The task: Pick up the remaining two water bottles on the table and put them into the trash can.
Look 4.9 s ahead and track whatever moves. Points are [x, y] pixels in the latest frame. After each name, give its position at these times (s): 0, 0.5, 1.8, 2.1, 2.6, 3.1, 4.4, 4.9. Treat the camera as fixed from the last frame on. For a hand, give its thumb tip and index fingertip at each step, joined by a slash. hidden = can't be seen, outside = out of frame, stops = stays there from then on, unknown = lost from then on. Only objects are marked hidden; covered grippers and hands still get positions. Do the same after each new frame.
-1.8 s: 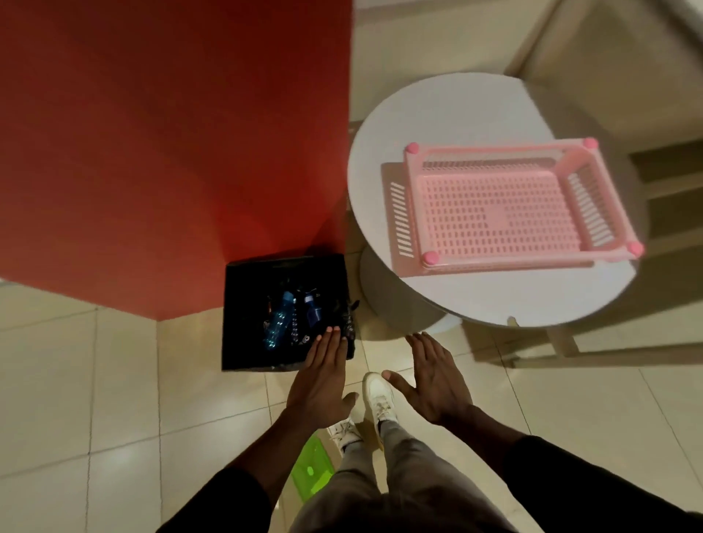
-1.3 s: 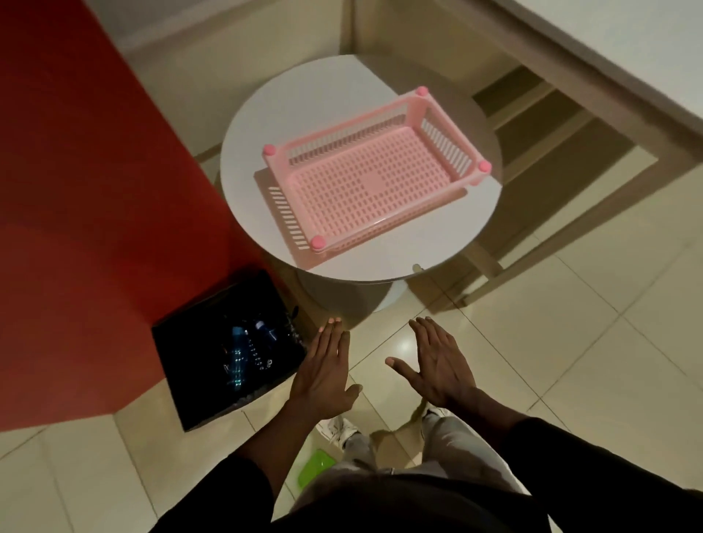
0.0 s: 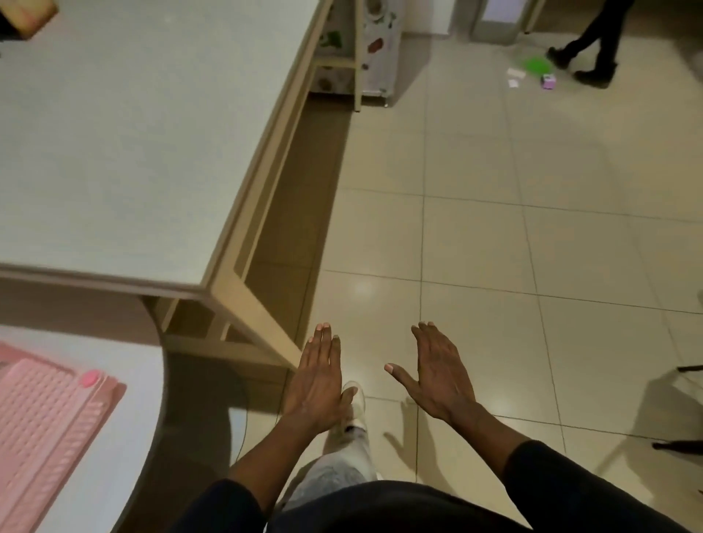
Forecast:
left hand: [359, 381]/[333, 333] [388, 293]/[372, 254] [392, 140]/[365, 126] [387, 113]/[362, 101] [379, 37]/[352, 23] outside outside outside
right hand: [390, 362]/[416, 327] [425, 277]/[452, 258] [415, 120]/[420, 109] [403, 88]/[407, 78] [378, 11]/outside outside outside outside

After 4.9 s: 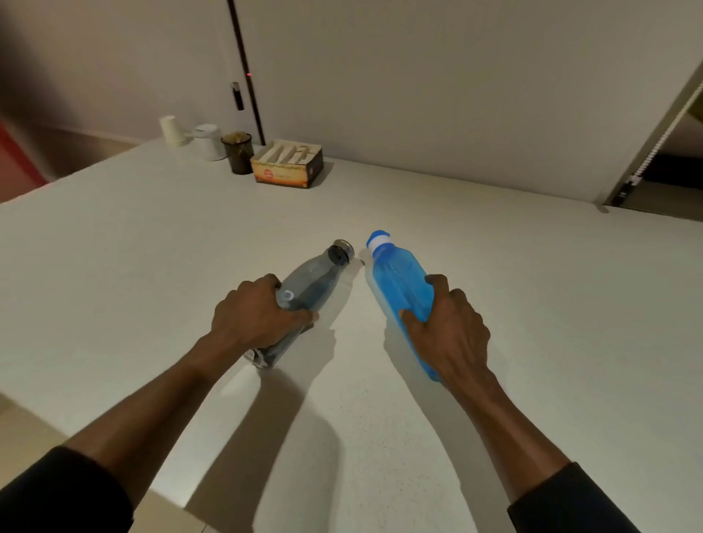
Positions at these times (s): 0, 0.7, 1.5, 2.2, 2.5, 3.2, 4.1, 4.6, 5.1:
gray water bottle: [300, 299] [17, 396] outside outside outside outside outside outside outside
blue water bottle: [409, 299] [158, 338] outside outside outside outside outside outside outside
left hand: [313, 316]/[277, 297] outside outside outside outside outside outside outside outside
right hand: [401, 309]/[428, 283] [91, 382]/[125, 332] outside outside outside outside outside outside outside

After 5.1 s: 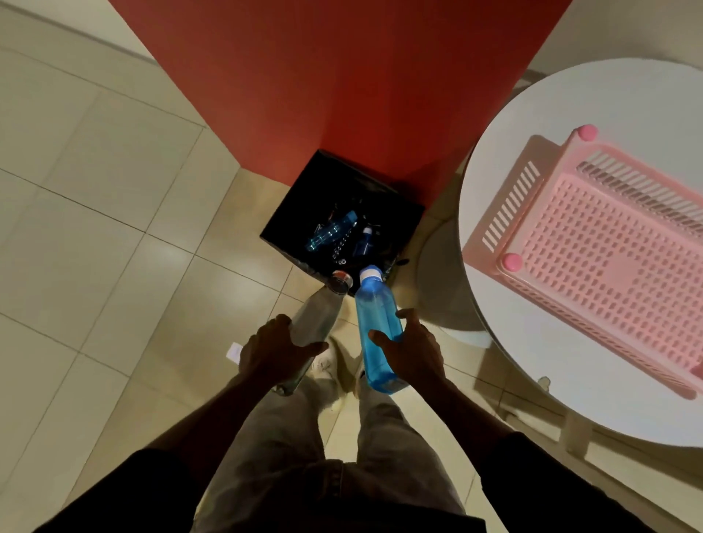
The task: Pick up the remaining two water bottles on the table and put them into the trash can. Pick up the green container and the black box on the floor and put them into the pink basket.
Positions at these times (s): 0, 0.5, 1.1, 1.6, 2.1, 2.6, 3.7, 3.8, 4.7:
gray water bottle: [311, 329] [309, 296] [327, 227] [345, 246] [345, 246] [345, 246] hidden hidden hidden
blue water bottle: [380, 329] [373, 306] [366, 250] [368, 244] [368, 244] [368, 244] [368, 244] [368, 244] hidden
left hand: [325, 340]/[291, 325] [320, 291]/[289, 280] [334, 223]/[307, 219] [315, 273]/[308, 227] [286, 309]/[274, 256] [259, 370]/[233, 318] [278, 491]/[241, 444] [271, 499]/[235, 453] [228, 461]/[212, 441]
right hand: [371, 327]/[398, 311] [358, 285]/[383, 282] [349, 231]/[371, 235] [331, 267]/[353, 250] [319, 308]/[346, 277] [298, 366]/[319, 321] [284, 477]/[296, 422] [275, 476]/[287, 422] [253, 431]/[263, 403]

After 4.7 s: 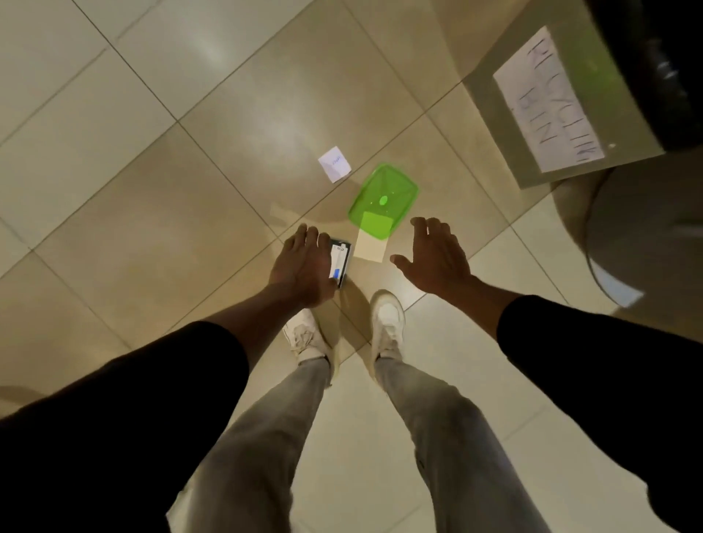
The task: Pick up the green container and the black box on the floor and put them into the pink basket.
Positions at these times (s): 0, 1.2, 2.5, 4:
green plastic container lid: [383, 201] [383, 210] outside hidden
small black box with white label: [336, 263] [329, 254] outside hidden
left hand: [339, 279]/[320, 241] [343, 268]/[317, 249] outside unknown
right hand: [394, 256]/[418, 226] [398, 234]/[408, 231] outside unknown

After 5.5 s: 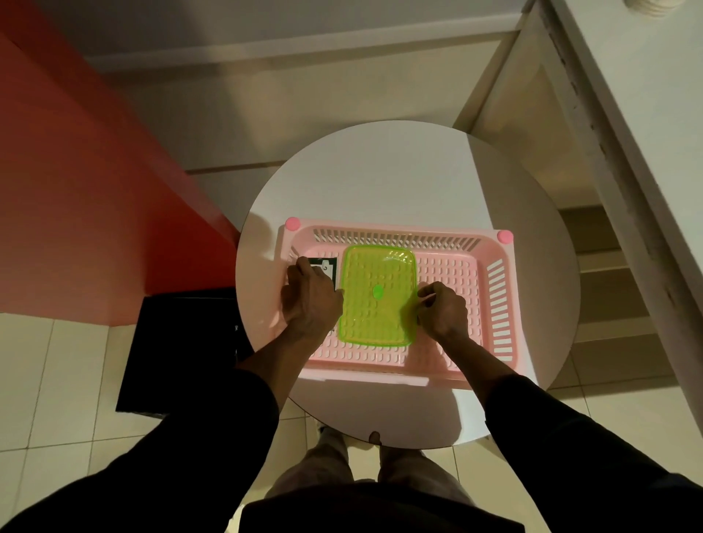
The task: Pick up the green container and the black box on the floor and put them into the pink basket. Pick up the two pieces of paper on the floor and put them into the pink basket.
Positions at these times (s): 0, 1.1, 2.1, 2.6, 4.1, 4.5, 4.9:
left hand: [343, 291]/[310, 280] [298, 345]/[277, 311] outside outside outside outside [194, 530]/[168, 526]
right hand: [428, 310]/[422, 299] [323, 349]/[346, 321] outside/[296, 520] outside outside outside outside/[248, 523]

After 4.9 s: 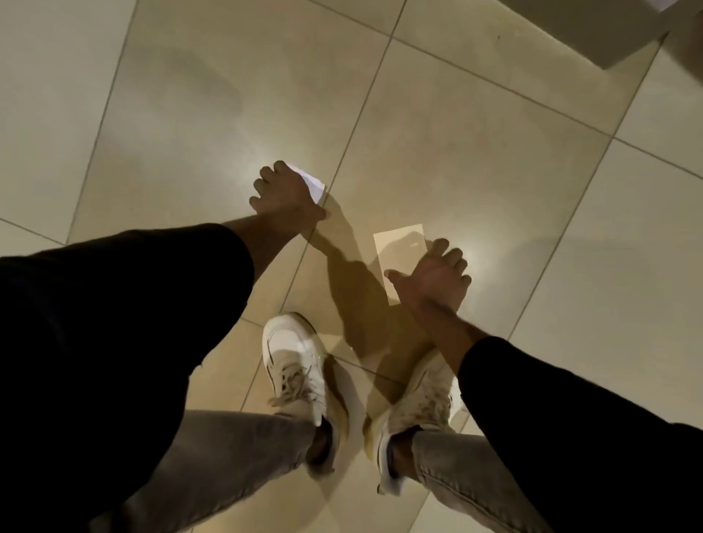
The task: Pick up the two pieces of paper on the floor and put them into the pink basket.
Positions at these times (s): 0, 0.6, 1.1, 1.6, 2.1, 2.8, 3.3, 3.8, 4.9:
small white paper note: [306, 185] [306, 185] [357, 176] [378, 207] hidden hidden hidden hidden hidden
brown piece of paper: [402, 259] [398, 265] [389, 264] [460, 261] hidden hidden hidden hidden hidden
left hand: [324, 217]/[282, 184] [322, 222]/[287, 199] [354, 192]/[325, 165] [371, 225]/[343, 213] unknown
right hand: [388, 277]/[435, 258] [393, 277]/[434, 253] [390, 268]/[420, 256] [474, 265]/[497, 255] unknown

